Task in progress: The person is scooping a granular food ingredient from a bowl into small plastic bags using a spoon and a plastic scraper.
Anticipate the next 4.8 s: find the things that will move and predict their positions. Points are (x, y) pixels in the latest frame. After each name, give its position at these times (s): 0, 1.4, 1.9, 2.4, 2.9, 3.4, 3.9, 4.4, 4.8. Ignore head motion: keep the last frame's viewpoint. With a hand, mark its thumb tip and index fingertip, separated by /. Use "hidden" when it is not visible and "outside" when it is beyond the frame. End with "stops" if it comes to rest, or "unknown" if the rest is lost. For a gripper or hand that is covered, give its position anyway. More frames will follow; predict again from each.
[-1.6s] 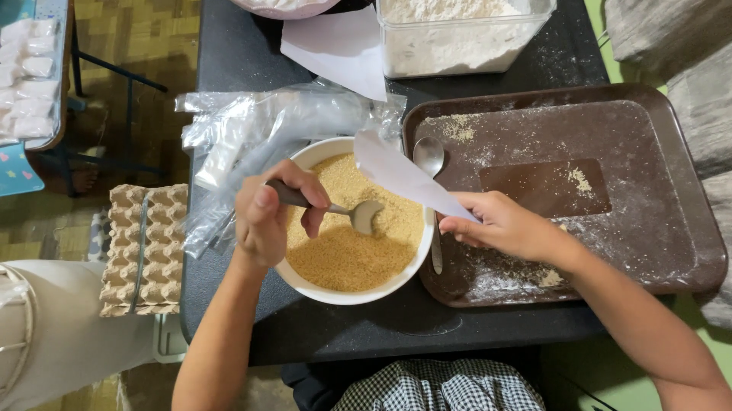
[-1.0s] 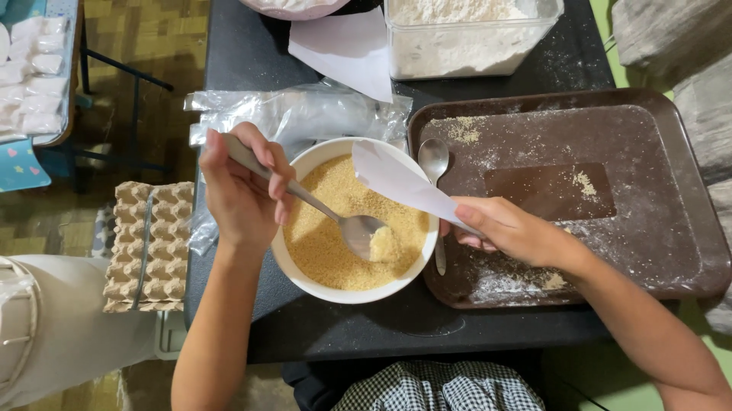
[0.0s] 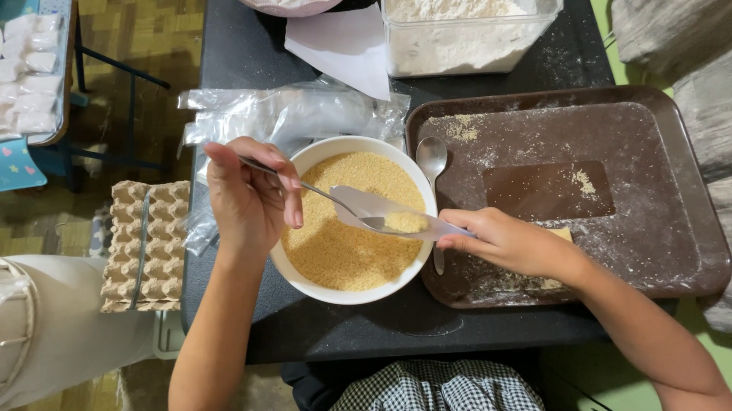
metal scooping spoon: (324, 195) (298, 204) (300, 202) (301, 202) (299, 199) (304, 198) (310, 201) (312, 197) (315, 194)
white paper funnel: (398, 217) (444, 150) (479, 100) (670, 27) (713, 19) (724, 18) outside outside outside
narrow plastic bag full of sugar: (560, 235) (506, 237) (520, 231) (561, 210) (535, 199) (544, 196) (596, 171) (599, 133) (604, 131)
left hand: (206, 151)/(277, 165) (155, 152)/(226, 162) (162, 149)/(234, 158) (169, 141)/(242, 165) (172, 140)/(241, 161) (181, 140)/(248, 159) (181, 140)/(250, 160) (191, 139)/(258, 162) (200, 138)/(265, 162)
right hand: (441, 237)/(423, 219) (477, 205)/(463, 225) (498, 180)/(475, 201) (624, 129)/(577, 158) (643, 82)/(602, 121) (659, 103)/(611, 117) (720, 21)/(701, 69) (655, 37)/(650, 49) (724, 3)/(711, 18)

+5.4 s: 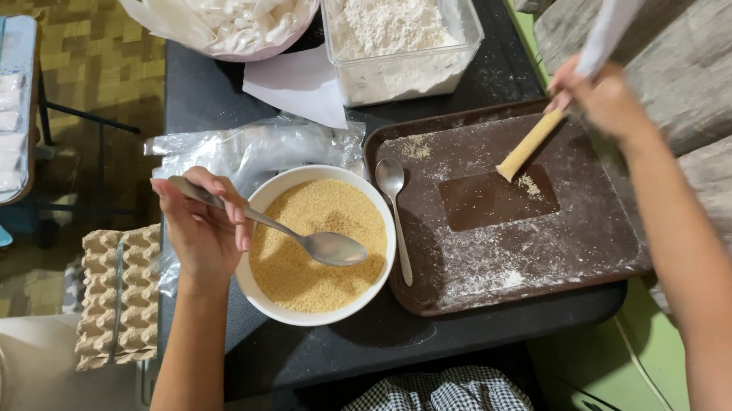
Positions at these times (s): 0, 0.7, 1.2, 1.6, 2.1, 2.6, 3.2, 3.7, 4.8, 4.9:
metal scooping spoon: (274, 225) (264, 227) (273, 243) (266, 244) (265, 244) (286, 237) (294, 234) stops
white paper funnel: (609, 29) (379, 178) (248, 210) (247, 203) (217, 193) (239, 200) (266, 203) (444, 230) (427, 224) (426, 227)
narrow clear plastic bag: hidden hidden hidden hidden (357, 143) (369, 140) (395, 167) (465, 160) (445, 254) (439, 262)
left hand: (161, 183)/(223, 197) (169, 188)/(236, 190) (276, 223)/(284, 204) (270, 214)/(281, 206) (242, 199)/(250, 189) (257, 204)/(266, 200) (313, 216)/(311, 204) (465, 246)/(486, 241) (441, 257)/(432, 269) (439, 257)/(427, 268)
right hand: (558, 74)/(552, 82) (422, 197)/(419, 219) (311, 190)/(304, 202) (359, 140)/(341, 135) (349, 113)/(343, 102) (369, 98)/(363, 91) (414, 126)/(410, 130) (444, 107)/(457, 91) (452, 268)/(414, 217) (447, 275)/(414, 222)

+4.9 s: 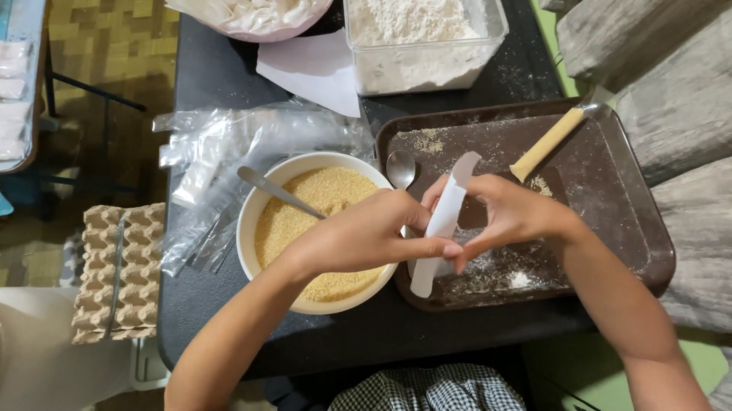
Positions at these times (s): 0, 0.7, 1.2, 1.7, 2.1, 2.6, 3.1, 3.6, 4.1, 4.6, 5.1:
white paper funnel: (444, 220) (381, 153) (344, 122) (352, 143) (354, 144) (353, 142) (335, 155) (345, 163) (347, 166) (347, 169) (352, 175)
narrow clear plastic bag: (453, 257) (432, 210) (456, 189) (444, 191) (455, 179) (454, 179) (447, 178) (456, 187) (460, 189) (460, 190) (465, 194)
left hand: (457, 251)/(441, 262) (403, 187)/(412, 196) (397, 132)/(377, 129) (408, 146)/(387, 140) (412, 149)/(391, 142) (407, 147)/(388, 136) (417, 156)/(415, 144) (438, 176)/(421, 171) (440, 181)/(421, 175) (441, 183)/(425, 177) (439, 188)/(435, 184)
right hand: (459, 271)/(428, 216) (448, 196)/(451, 196) (478, 165)/(473, 160) (492, 169)/(482, 156) (499, 165)/(485, 162) (499, 171)/(490, 160) (477, 182)/(486, 169) (467, 196)/(473, 191) (468, 194)/(477, 192) (469, 194)/(479, 192) (483, 192)/(481, 181)

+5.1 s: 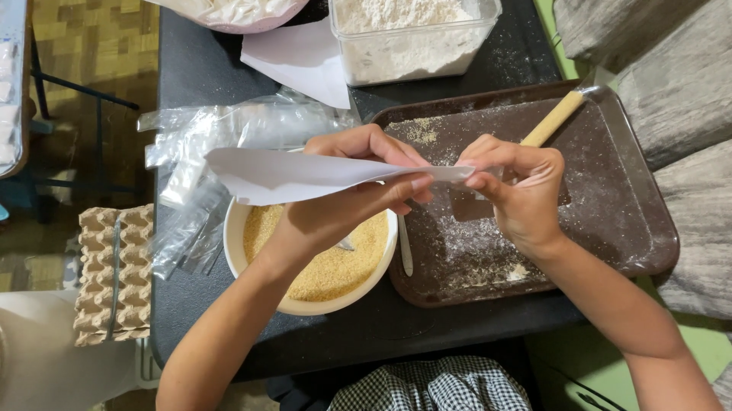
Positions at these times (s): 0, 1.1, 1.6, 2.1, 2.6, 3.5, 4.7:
white paper funnel: (332, 174) (360, 158) (366, 179) (368, 172) (366, 168) (395, 191) (384, 159)
narrow clear plastic bag: (452, 190) (444, 208) (469, 241) (462, 253) (465, 248) (460, 255) (470, 262)
left hand: (421, 185)/(417, 181) (401, 173)/(418, 168) (391, 185)/(414, 179) (399, 191)/(415, 178) (342, 232)/(356, 212) (369, 207)/(379, 202) (304, 180)/(289, 161)
right hand: (472, 186)/(470, 174) (442, 191)/(428, 167) (432, 213)/(415, 183) (426, 216)/(412, 219) (429, 209)/(409, 201) (432, 221)/(414, 222) (434, 215)/(407, 205)

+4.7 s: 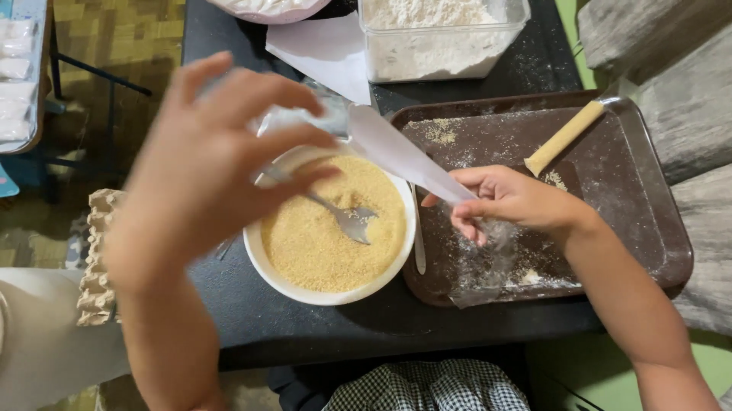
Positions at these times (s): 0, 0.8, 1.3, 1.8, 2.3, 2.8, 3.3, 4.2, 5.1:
metal scooping spoon: (320, 201) (325, 196) (273, 174) (316, 195) (303, 207) (303, 198) (320, 202) (318, 200) (276, 170)
white paper funnel: (406, 158) (561, 60) (402, 149) (387, 176) (378, 194) (381, 203) (377, 208) (378, 197) (407, 148)
narrow clear plastic bag: (486, 265) (542, 191) (504, 249) (508, 258) (510, 269) (513, 274) (488, 263) (474, 260) (475, 256)
left hand: (333, 172)/(319, 152) (313, 199)/(312, 177) (253, 171)/(255, 173) (306, 189)/(286, 205) (291, 203)/(294, 204) (286, 200)/(296, 195) (292, 193)/(298, 200) (270, 192)/(290, 184) (247, 166)/(255, 165)
right hand: (453, 216)/(425, 204) (564, 107)/(531, 141) (457, 188)/(434, 199) (443, 195)/(429, 220) (433, 209)/(424, 223) (431, 222)/(422, 227) (425, 223)/(424, 232) (434, 218)/(426, 231) (452, 204)/(432, 206)

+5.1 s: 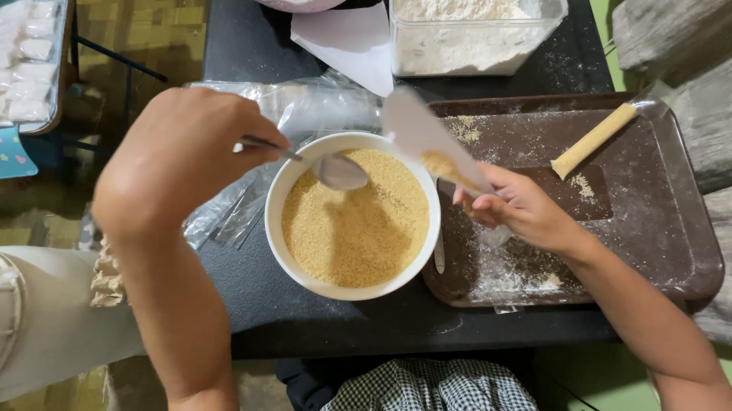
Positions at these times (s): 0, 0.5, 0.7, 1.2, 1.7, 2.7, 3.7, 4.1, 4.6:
metal scooping spoon: (302, 160) (334, 164) (346, 174) (327, 180) (327, 204) (335, 200) (336, 203) (333, 205) (321, 184)
white paper funnel: (435, 143) (456, 123) (452, 130) (418, 159) (407, 180) (396, 212) (397, 205) (410, 177) (443, 145)
narrow clear plastic bag: (500, 257) (506, 250) (511, 253) (529, 259) (539, 267) (541, 278) (544, 279) (546, 278) (508, 253)
left hand: (273, 155)/(281, 153) (296, 142)/(305, 168) (327, 150)/(319, 182) (307, 170)/(307, 187) (303, 198)/(311, 200) (305, 193)/(317, 194) (298, 193)/(317, 188) (289, 193)/(308, 184) (282, 178)/(296, 173)
right hand: (479, 202)/(456, 204) (490, 193)/(463, 194) (486, 196)/(459, 195) (462, 205)/(445, 205) (452, 216)/(444, 214) (446, 238)/(435, 231) (446, 236)/(439, 233) (454, 217)/(441, 212) (479, 206)/(453, 186)

